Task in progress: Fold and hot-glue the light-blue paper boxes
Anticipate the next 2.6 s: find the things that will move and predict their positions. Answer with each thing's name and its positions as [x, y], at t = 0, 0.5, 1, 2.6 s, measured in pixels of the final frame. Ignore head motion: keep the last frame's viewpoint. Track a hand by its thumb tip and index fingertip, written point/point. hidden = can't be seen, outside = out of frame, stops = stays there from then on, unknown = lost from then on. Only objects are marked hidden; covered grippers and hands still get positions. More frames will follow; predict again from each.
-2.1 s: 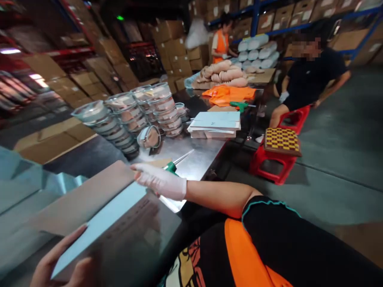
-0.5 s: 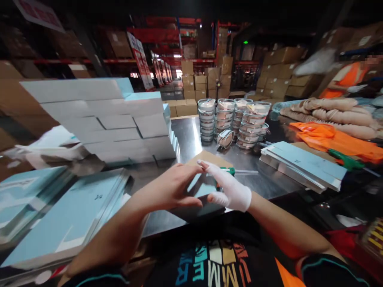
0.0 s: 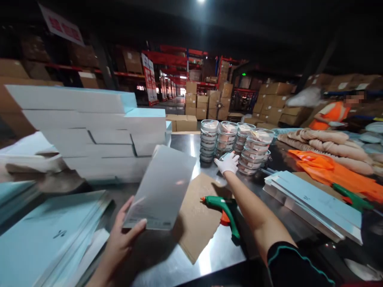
light-blue paper box: [160, 190] [178, 196] [176, 199] [188, 216]
round clear-lidded container: [226, 157] [228, 164] [226, 167] hidden
left hand: [146, 213]/[133, 198] [160, 225]/[150, 204] [155, 229]/[149, 205] [172, 249]/[171, 222]
right hand: [216, 160]/[235, 152] [239, 161]/[242, 156] [225, 162]/[221, 161] [217, 242]/[214, 191]

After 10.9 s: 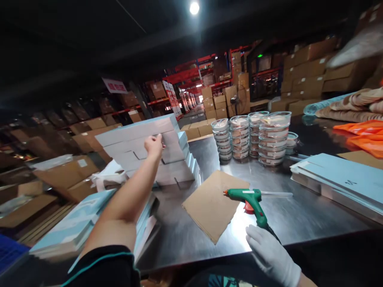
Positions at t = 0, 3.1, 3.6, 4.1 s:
light-blue paper box: [157, 129] [145, 128] stops
stack of folded light-blue boxes: [153, 158] hidden [161, 135] [150, 141]

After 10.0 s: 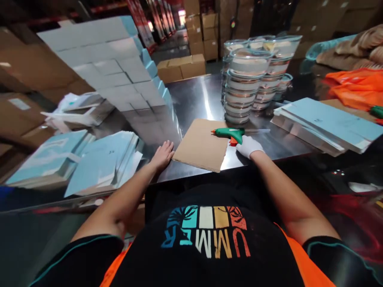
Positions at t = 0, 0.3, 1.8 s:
green hot glue gun: [232, 135] [235, 136] [242, 128]
left hand: [172, 152]/[172, 144] [152, 195]/[150, 181] [115, 228]/[122, 226]
right hand: [236, 145]/[240, 142] [242, 146]/[243, 145] [246, 140]/[251, 134]

